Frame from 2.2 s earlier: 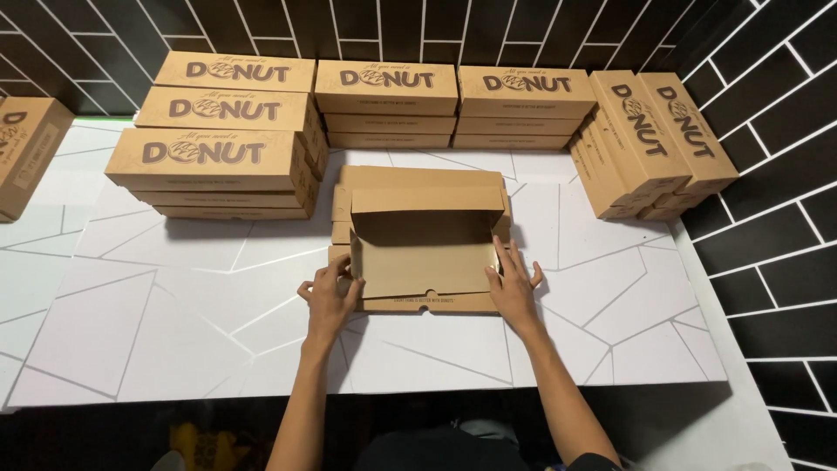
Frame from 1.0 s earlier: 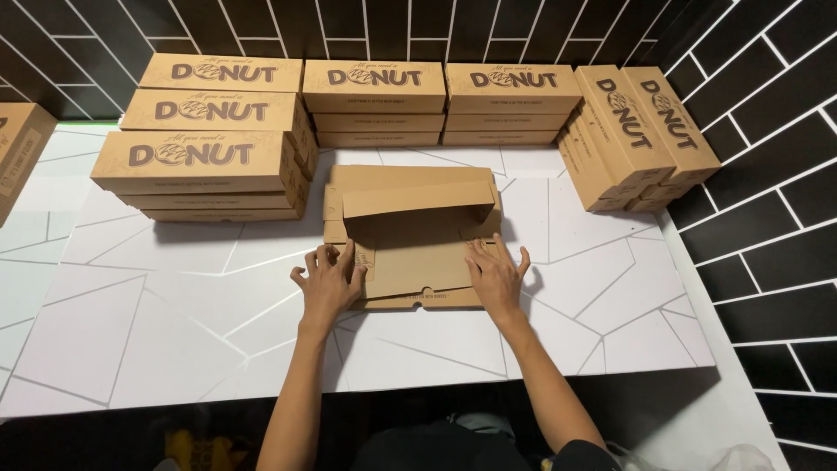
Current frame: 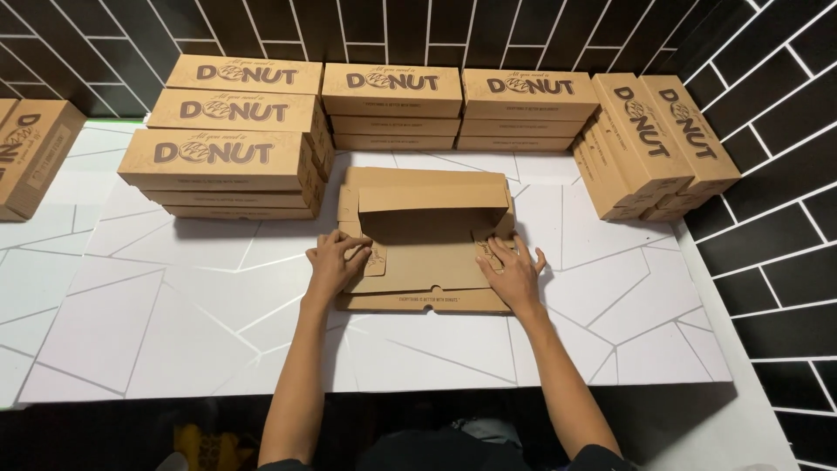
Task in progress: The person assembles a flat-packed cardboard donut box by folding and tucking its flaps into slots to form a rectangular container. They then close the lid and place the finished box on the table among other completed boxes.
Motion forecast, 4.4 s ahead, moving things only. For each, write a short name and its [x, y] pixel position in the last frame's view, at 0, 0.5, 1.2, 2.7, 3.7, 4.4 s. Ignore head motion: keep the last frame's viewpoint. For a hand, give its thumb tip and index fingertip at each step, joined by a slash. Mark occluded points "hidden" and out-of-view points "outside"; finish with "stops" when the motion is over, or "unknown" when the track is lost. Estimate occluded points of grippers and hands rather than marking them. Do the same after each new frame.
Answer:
left hand: [370, 250]/[370, 245] [371, 265]/[369, 248] [373, 261]/[369, 231] [369, 260]/[367, 241] [376, 253]/[366, 230] [384, 261]/[368, 237]
right hand: [477, 258]/[489, 241] [480, 251]/[488, 235] [476, 248]/[494, 235] [485, 258]/[491, 245] [478, 252]/[487, 231] [482, 232]/[492, 232]

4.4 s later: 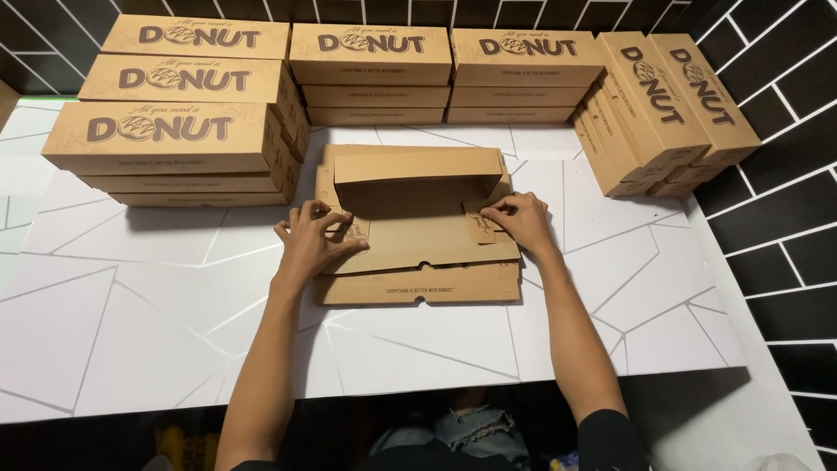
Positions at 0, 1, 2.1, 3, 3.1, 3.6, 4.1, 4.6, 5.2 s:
left hand: [368, 247]/[349, 220] [367, 249]/[350, 219] [355, 254]/[349, 223] [397, 253]/[407, 235] [438, 268]/[453, 243] [486, 281]/[484, 250] [479, 276]/[479, 258] stops
right hand: [479, 211]/[490, 211] [479, 227]/[488, 218] [486, 246]/[496, 230] [480, 227]/[491, 225] [481, 227]/[491, 225] [480, 237]/[504, 227] [485, 217]/[505, 222] [485, 255]/[509, 232] [480, 226]/[515, 218]

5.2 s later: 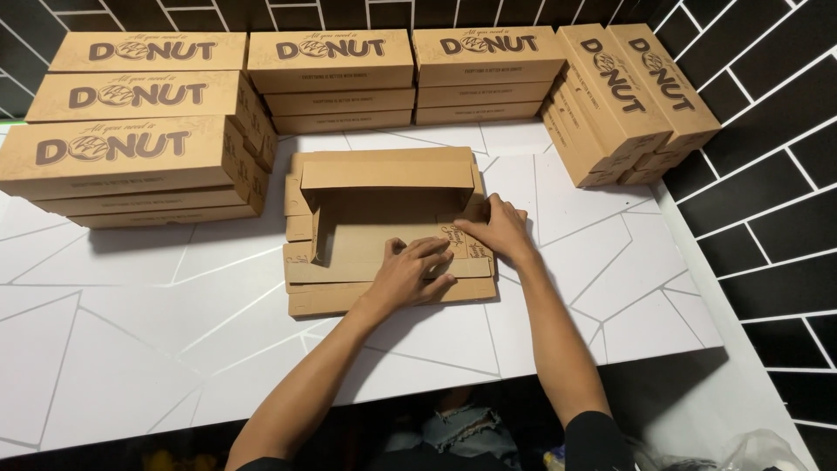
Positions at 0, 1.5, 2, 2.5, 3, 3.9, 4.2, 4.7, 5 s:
right hand: [451, 227]/[486, 217] [451, 265]/[487, 221] [451, 240]/[487, 220] [457, 227]/[487, 219] [455, 251]/[487, 223] [455, 222]/[485, 210] [451, 254]/[485, 222] [454, 220]/[487, 204] [446, 260]/[483, 194]

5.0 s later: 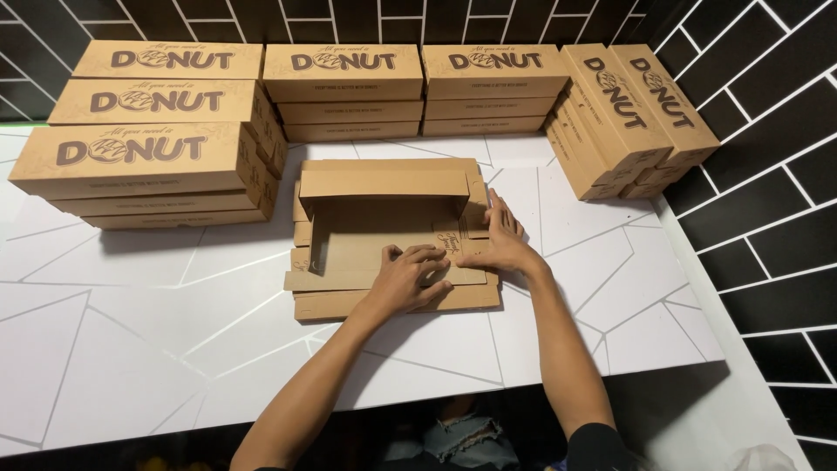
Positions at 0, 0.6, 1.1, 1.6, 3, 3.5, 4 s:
right hand: [450, 268]/[486, 204] [451, 258]/[487, 191] [455, 229]/[483, 212] [444, 239]/[478, 212] [447, 252]/[481, 207] [447, 268]/[479, 222] [445, 245]/[480, 213]

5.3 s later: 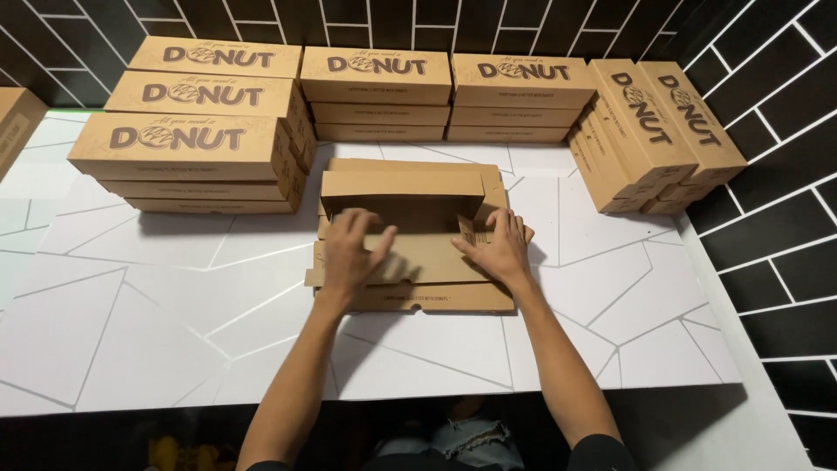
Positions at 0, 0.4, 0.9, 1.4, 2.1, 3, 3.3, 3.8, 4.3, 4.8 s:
partly folded cardboard donut box: [403, 232] [406, 237] [410, 239] [409, 241] [406, 247] [431, 228] [445, 223] [445, 220] stops
left hand: [392, 231]/[379, 223] [323, 260]/[307, 263] [331, 280]/[305, 272] [340, 292]/[321, 267] [337, 292]/[320, 274] [363, 254]/[351, 246] [373, 243]/[365, 236] stops
right hand: [456, 244]/[490, 227] [497, 243]/[507, 236] [484, 271]/[513, 264] [484, 287]/[497, 271] [489, 280]/[492, 275] [417, 273]/[425, 260] [373, 268]/[378, 242] [366, 259]/[371, 238] [374, 261]/[378, 239] [378, 262]/[378, 240]

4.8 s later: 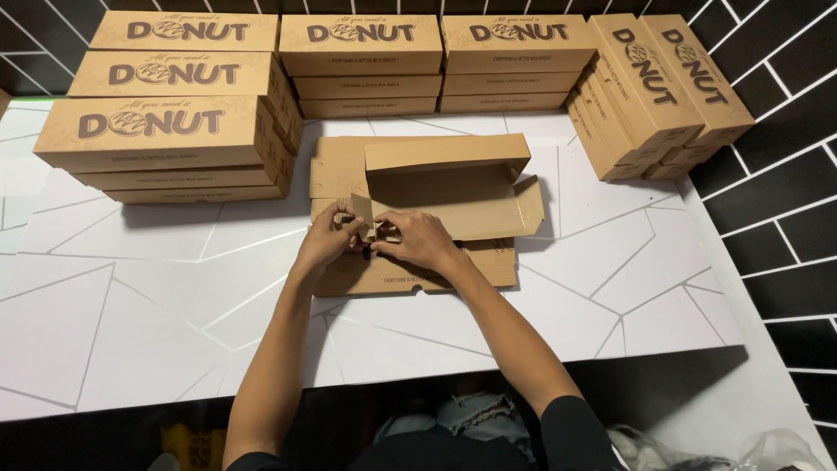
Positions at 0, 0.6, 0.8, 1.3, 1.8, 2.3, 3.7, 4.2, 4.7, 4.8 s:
partly folded cardboard donut box: [447, 192] [449, 191] [448, 190] [450, 189] [448, 190] [446, 190] [391, 175] stops
left hand: [367, 221]/[358, 215] [368, 223]/[357, 216] [371, 226]/[358, 215] [375, 228]/[365, 220] [375, 230]/[371, 222] [374, 231]/[366, 219] [428, 215]/[427, 193] [467, 216]/[470, 193] [474, 218]/[470, 197] [473, 218]/[469, 198]
right hand: [375, 244]/[374, 222] [377, 248]/[375, 224] [377, 245]/[375, 223] [377, 245]/[377, 221] [379, 244]/[378, 222] [377, 246]/[373, 224] [470, 208]/[476, 195] [481, 201]/[485, 196] stops

